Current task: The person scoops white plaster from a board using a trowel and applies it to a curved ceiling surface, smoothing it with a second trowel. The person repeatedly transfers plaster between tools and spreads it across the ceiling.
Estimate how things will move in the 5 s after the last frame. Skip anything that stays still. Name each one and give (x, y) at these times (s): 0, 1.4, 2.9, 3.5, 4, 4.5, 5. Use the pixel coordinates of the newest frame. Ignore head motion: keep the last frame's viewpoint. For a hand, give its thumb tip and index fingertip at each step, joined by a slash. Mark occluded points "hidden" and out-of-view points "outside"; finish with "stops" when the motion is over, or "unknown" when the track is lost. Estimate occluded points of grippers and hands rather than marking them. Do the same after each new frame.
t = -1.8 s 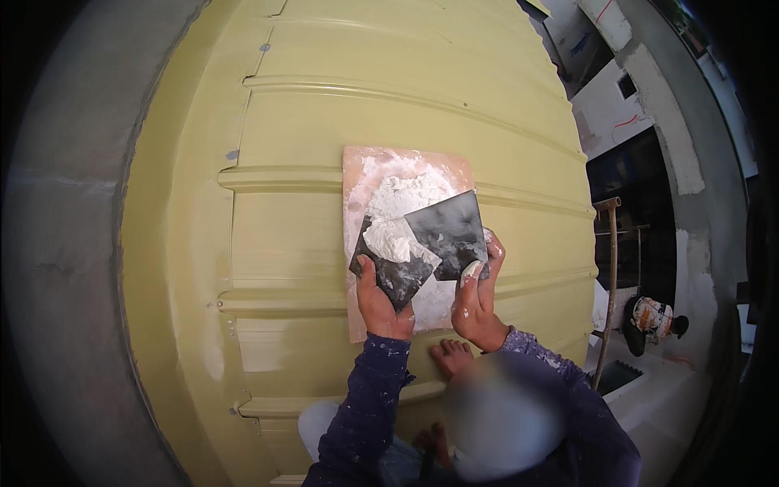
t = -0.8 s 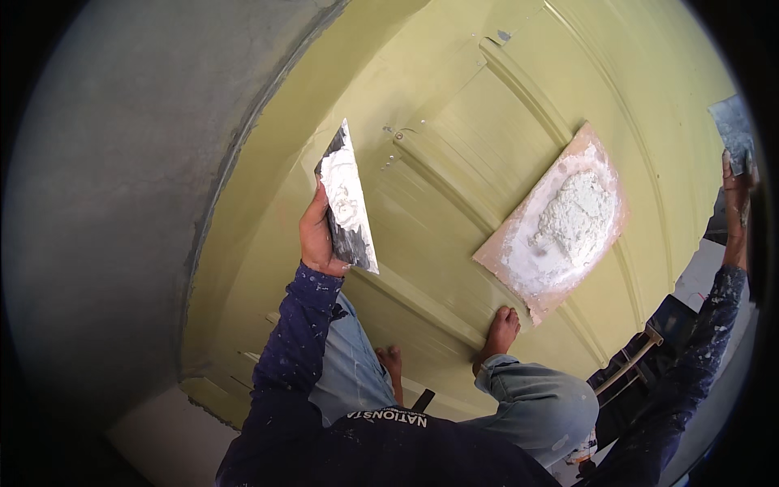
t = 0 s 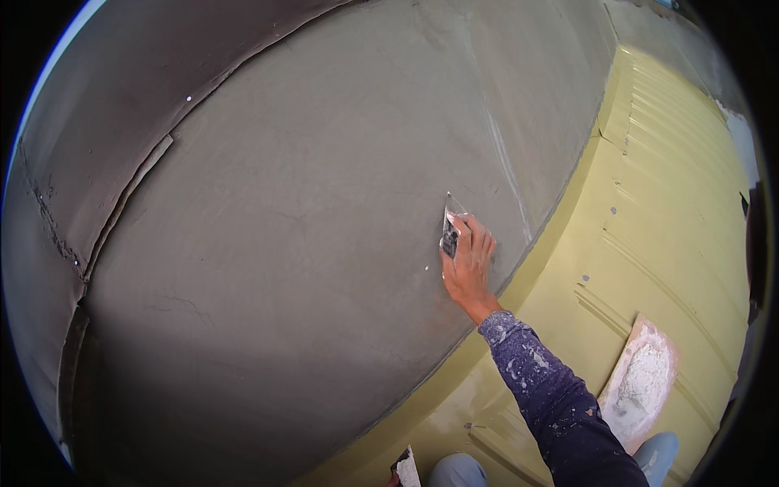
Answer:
wide metal plaster scraper: (405, 470) outside (404, 456) (419, 418) (404, 385) (368, 354) (401, 447)
smaller metal plaster scraper: (450, 226) (526, 236) (541, 355) (548, 324) (535, 309) (476, 372) (441, 22)
left hand: (395, 465)/(407, 459) outside (384, 449)/(398, 441) (398, 411)/(413, 401) (369, 373)/(389, 359) (317, 360)/(333, 344) (371, 443)/(378, 432)
right hand: (449, 238)/(458, 207) (505, 243)/(518, 235) (550, 351)/(546, 337) (560, 344)/(550, 343) (543, 327)/(533, 294) (510, 379)/(461, 378) (444, 25)/(442, 18)

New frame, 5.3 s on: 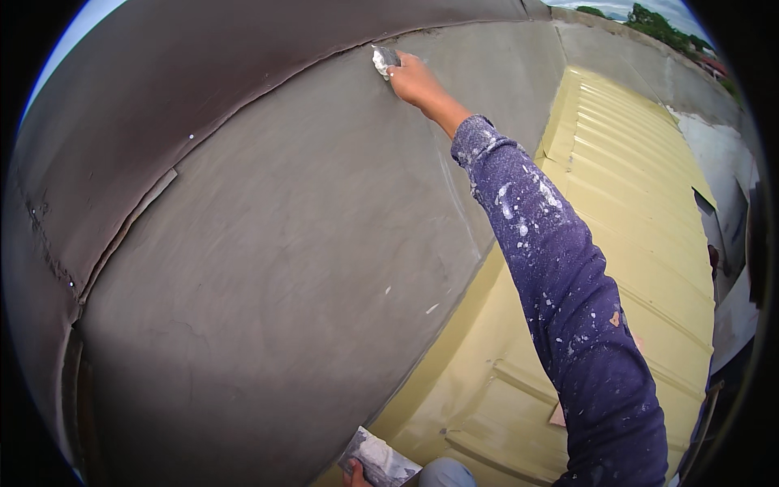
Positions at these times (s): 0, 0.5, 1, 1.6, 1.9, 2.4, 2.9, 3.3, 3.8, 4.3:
wide metal plaster scraper: (377, 459) (389, 459) (395, 448) (402, 455) (381, 447) (402, 406) (349, 373) (363, 433) (393, 469) (372, 457)
smaller metal plaster scraper: (387, 62) (243, 158) (392, 82) (158, 291) (242, 397) (440, 381) (434, 371) (424, 132) (335, 140) (250, 365)
left hand: (356, 460)/(360, 451) (367, 459)/(373, 450) (371, 442)/(380, 436) (376, 446)/(386, 440) (353, 442)/(365, 430) (364, 396)/(382, 377) (320, 385)/(323, 370) (327, 436)/(334, 426) (368, 466)/(376, 458) (344, 452)/(359, 441)
right hand: (390, 72)/(390, 53) (240, 188)/(252, 142) (389, 100)/(384, 79) (170, 306)/(166, 263) (278, 402)/(234, 385) (464, 397)/(426, 407) (467, 384)/(420, 388) (428, 142)/(425, 129) (328, 166)/(343, 136) (275, 389)/(234, 364)

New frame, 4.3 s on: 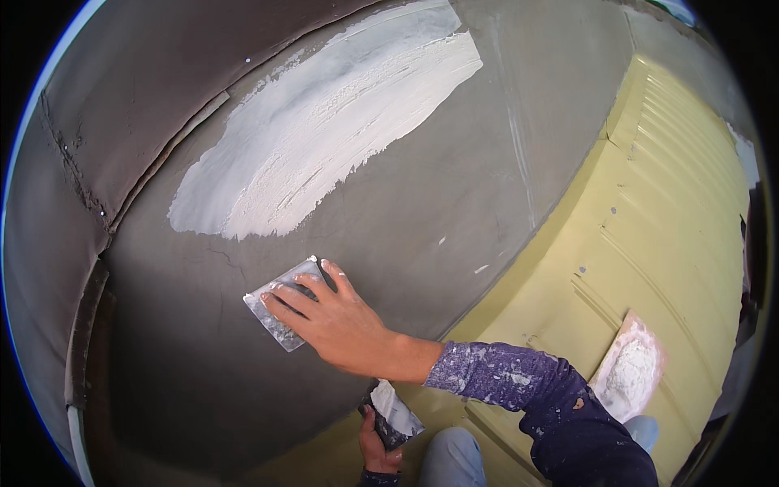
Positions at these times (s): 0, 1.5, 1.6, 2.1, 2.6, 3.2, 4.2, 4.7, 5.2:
wide metal plaster scraper: (392, 415) (396, 427) (390, 419) (413, 376) (435, 373) (487, 355) (482, 348) (448, 337) (403, 404)
smaller metal plaster scraper: (287, 303) (218, 306) (269, 357) (485, 326) (516, 342) (526, 365) (551, 349) (520, 334) (506, 92)
left hand: (366, 406)/(382, 396) (369, 408)/(386, 402) (366, 401)/(382, 394) (383, 360)/(404, 349) (405, 359)/(423, 344) (455, 348)/(474, 335) (461, 326)/(472, 324) (418, 326)/(427, 321) (373, 390)/(387, 385)
right hand: (310, 331)/(271, 300) (235, 329)/(209, 289) (305, 374)/(253, 358) (507, 350)/(466, 353) (535, 350)/(520, 325) (519, 382)/(522, 351) (560, 365)/(544, 347) (539, 353)/(506, 353) (509, 100)/(510, 100)

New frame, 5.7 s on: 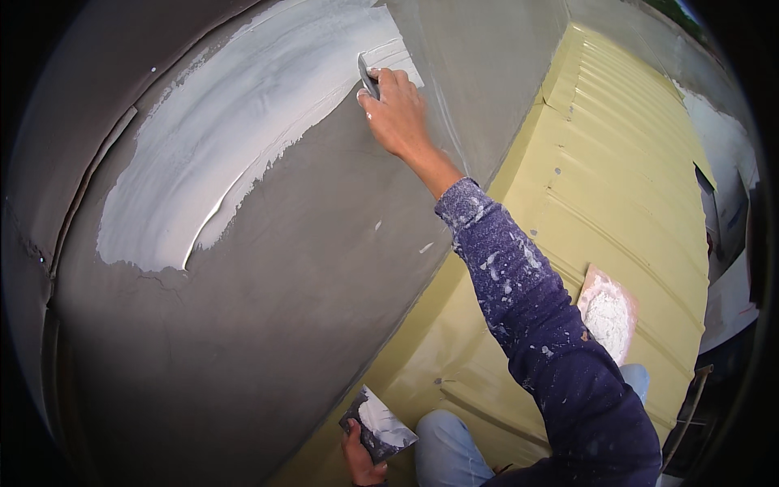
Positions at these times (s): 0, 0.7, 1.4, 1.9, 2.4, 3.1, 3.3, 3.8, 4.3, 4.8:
wide metal plaster scraper: (377, 425) (362, 429) (346, 418) (368, 417) (374, 417) (400, 402) (397, 411) (409, 350) (363, 372) (404, 419)
smaller metal plaster scraper: (369, 78) (329, 403) (422, 51) (199, 201) (187, 251) (218, 186) (369, 68) (425, 202) (426, 135) (320, 103)
left hand: (352, 420)/(366, 413) (328, 398)/(345, 381) (328, 415)/(343, 412) (346, 414)/(358, 403) (356, 417)/(367, 402) (386, 399)/(398, 394) (384, 404)/(396, 402) (389, 345)/(405, 338) (341, 369)/(355, 366) (385, 416)/(396, 405)
right hand: (359, 99)/(373, 76) (358, 402)/(313, 426) (424, 58)/(426, 46) (208, 231)/(212, 179) (212, 282)/(178, 277) (233, 198)/(217, 214) (386, 72)/(347, 78) (446, 222)/(415, 198) (444, 156)/(428, 129) (314, 127)/(324, 93)

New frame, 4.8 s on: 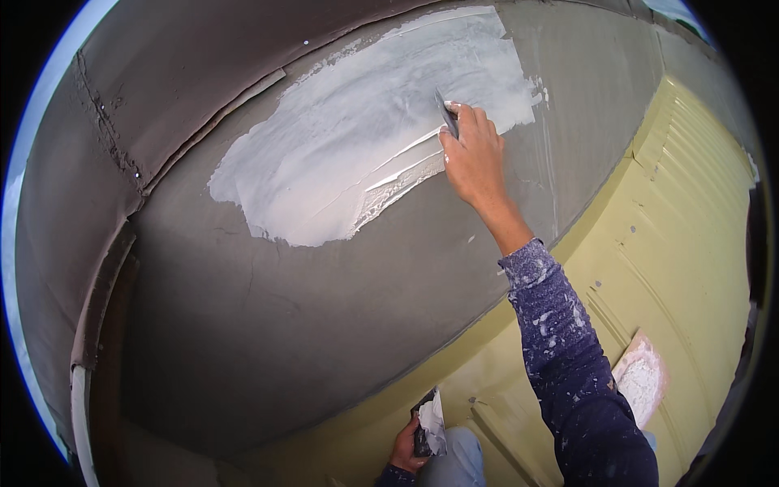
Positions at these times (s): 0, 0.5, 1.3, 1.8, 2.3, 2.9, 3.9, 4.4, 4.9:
wide metal plaster scraper: (430, 424) (420, 408) (467, 342) (417, 386) (411, 444) (382, 425) (416, 438) (389, 426) (375, 404)
smaller metal plaster scraper: (448, 116) (301, 314) (525, 326) (549, 150) (470, 168) (373, 381) (417, 192) (338, 367) (498, 231)
left hand: (414, 416)/(427, 409) (405, 393)/(417, 392) (439, 329)/(450, 324) (385, 377)/(399, 364) (390, 434)/(409, 430) (371, 413)/(386, 399) (399, 428)/(415, 422) (373, 411)/(386, 410) (355, 395)/(372, 396)
right hand: (439, 136)/(452, 108) (328, 333)/(291, 300) (552, 350)/(507, 348) (552, 165)/(548, 147) (459, 187)/(475, 160) (401, 397)/(360, 395) (423, 216)/(426, 183) (368, 387)/(327, 366) (513, 253)/(493, 227)

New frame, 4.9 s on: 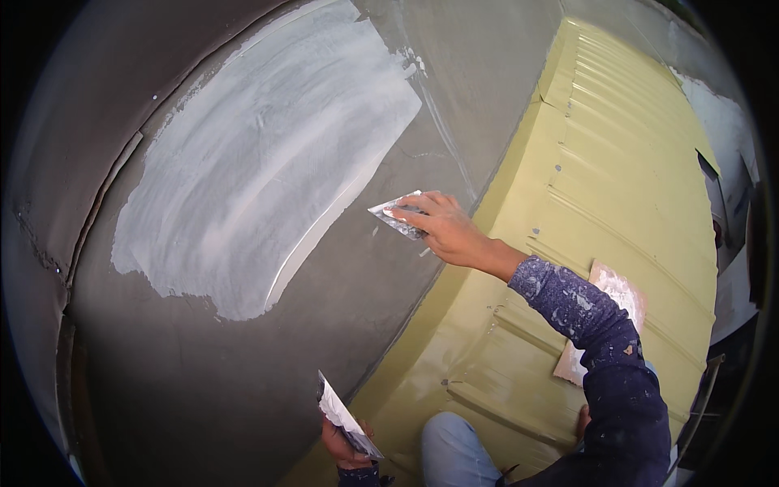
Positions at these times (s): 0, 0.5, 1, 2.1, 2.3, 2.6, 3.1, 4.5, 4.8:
wide metal plaster scraper: (344, 419) (395, 439) (388, 420) (440, 334) (442, 355) (487, 366) (434, 320) (408, 326) (345, 367)
smaller metal plaster scraper: (402, 215) (310, 163) (296, 358) (481, 346) (492, 328) (503, 302) (504, 337) (465, 317) (457, 216)
left hand: (323, 416)/(339, 412) (373, 436)/(385, 423) (363, 415)/(377, 400) (411, 331)/(429, 313) (412, 343)/(431, 329) (461, 344)/(477, 336) (395, 331)/(408, 314) (386, 326)/(384, 316) (318, 374)/(310, 365)
right hand: (424, 232)/(394, 213) (311, 188)/(314, 149) (331, 363)/(285, 355) (476, 352)/(467, 326) (495, 308)/(490, 303) (511, 275)/(489, 298) (516, 321)/(514, 309) (502, 340)/(460, 339) (465, 231)/(451, 215)

